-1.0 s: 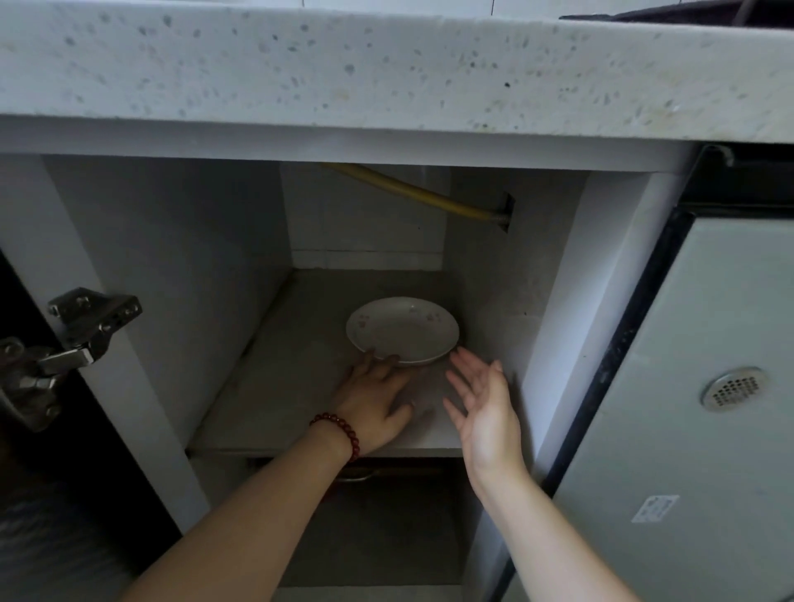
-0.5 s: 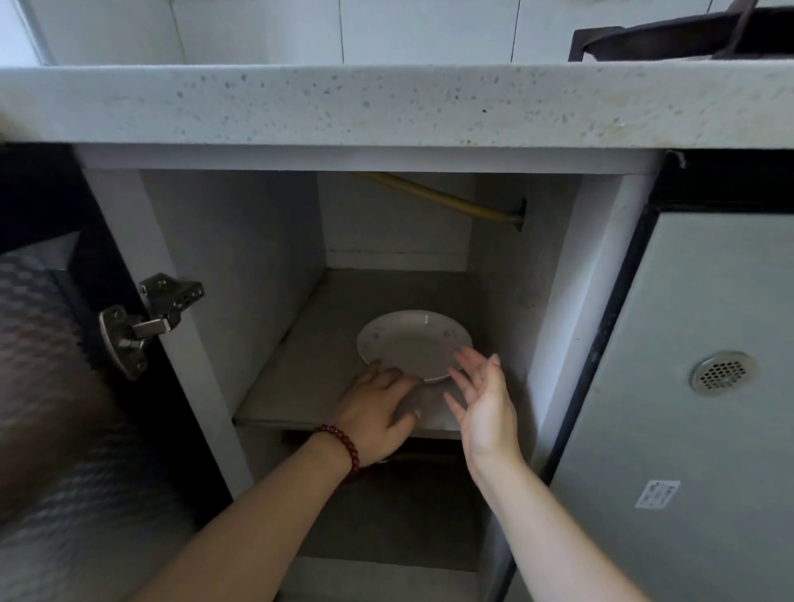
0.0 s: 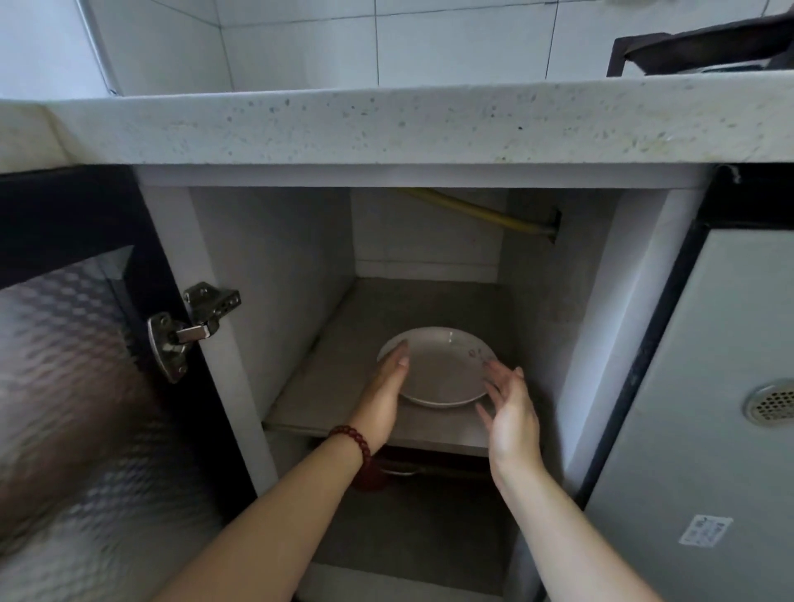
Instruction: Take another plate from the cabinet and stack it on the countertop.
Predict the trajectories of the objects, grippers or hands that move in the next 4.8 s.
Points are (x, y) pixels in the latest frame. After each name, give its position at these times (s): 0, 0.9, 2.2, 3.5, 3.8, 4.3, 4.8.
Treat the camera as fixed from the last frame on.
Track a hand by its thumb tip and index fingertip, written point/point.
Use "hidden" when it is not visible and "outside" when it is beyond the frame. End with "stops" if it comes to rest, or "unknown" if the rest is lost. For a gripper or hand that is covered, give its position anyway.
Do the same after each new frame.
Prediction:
white plate with pink flowers: (438, 366) (429, 383) (429, 398) hidden hidden hidden hidden
left hand: (405, 354)/(409, 339) (340, 355)/(371, 361) (337, 347)/(357, 365) unknown
right hand: (511, 372)/(482, 355) (509, 381)/(503, 363) (509, 375)/(504, 375) outside/(584, 16) unknown

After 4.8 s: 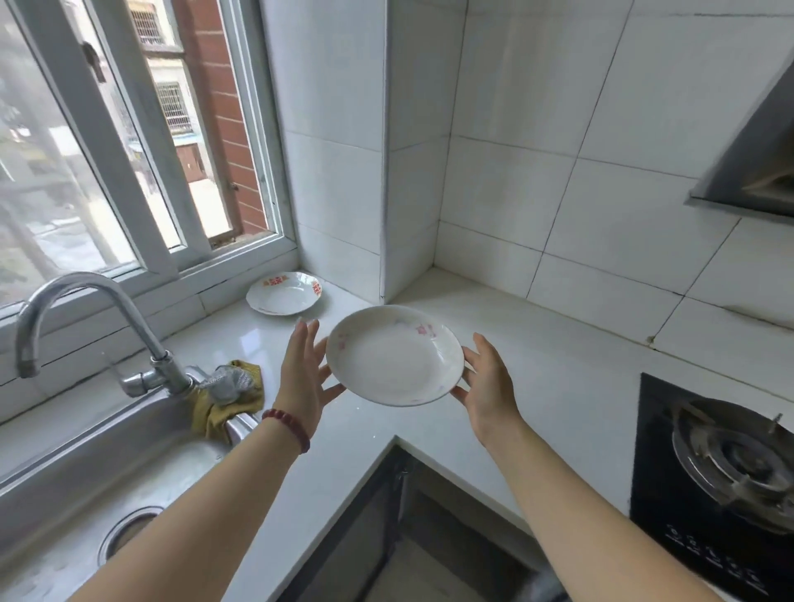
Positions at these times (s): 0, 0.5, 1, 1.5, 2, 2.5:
white plate with pink flowers: (395, 355) (320, 317) (296, 275) (282, 260) (283, 280) (282, 283)
left hand: (302, 320)/(318, 318) (237, 294)/(254, 295) (244, 256)/(250, 258) (243, 245)/(250, 248) (256, 264)/(251, 275) (255, 269)/(248, 281)
right hand: (474, 340)/(468, 330) (383, 294)/(371, 292) (336, 257)/(332, 262) (310, 249)/(308, 253) (310, 267)/(314, 266) (309, 271)/(312, 270)

